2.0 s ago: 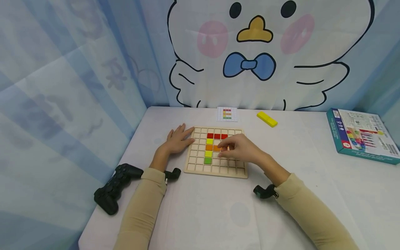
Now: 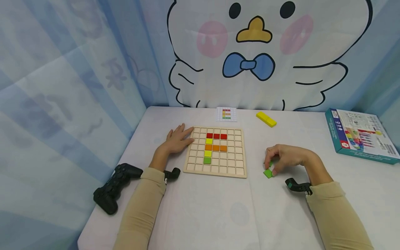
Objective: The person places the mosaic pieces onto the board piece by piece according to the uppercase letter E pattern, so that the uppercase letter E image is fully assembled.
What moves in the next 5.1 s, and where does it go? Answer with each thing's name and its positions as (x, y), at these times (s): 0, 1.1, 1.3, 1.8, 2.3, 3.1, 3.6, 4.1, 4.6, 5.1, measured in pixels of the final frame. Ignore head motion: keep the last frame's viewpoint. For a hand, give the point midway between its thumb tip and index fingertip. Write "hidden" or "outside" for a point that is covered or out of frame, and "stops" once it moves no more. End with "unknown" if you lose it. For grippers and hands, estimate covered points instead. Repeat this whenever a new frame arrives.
green square mosaic tile: (268, 173) (258, 156) (254, 153) (241, 147) (229, 147) (221, 146) (217, 157) (216, 160) stops
right hand: (270, 171) (258, 155) (255, 151) (242, 147) (231, 148) (222, 147) (218, 157) (216, 161) (215, 162) (220, 152)

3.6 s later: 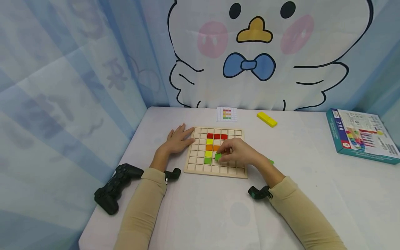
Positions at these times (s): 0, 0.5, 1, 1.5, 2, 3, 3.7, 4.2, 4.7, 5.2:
green square mosaic tile: (271, 162) (271, 162) (271, 162) (271, 162) (271, 162) (271, 162) (271, 162) (269, 163) (262, 157) (254, 149)
right hand: (219, 157) (217, 161) (216, 162) (220, 152) (231, 146) (255, 146) (267, 159) (269, 162) (263, 156) (255, 146)

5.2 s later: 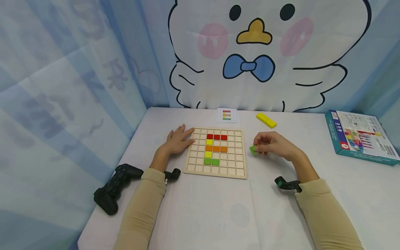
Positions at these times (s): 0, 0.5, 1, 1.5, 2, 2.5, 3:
green square mosaic tile: (254, 149) (244, 141) (232, 140) (225, 147) (225, 156) (224, 161) (223, 162)
right hand: (255, 147) (247, 140) (235, 139) (228, 147) (227, 156) (226, 162) (225, 164)

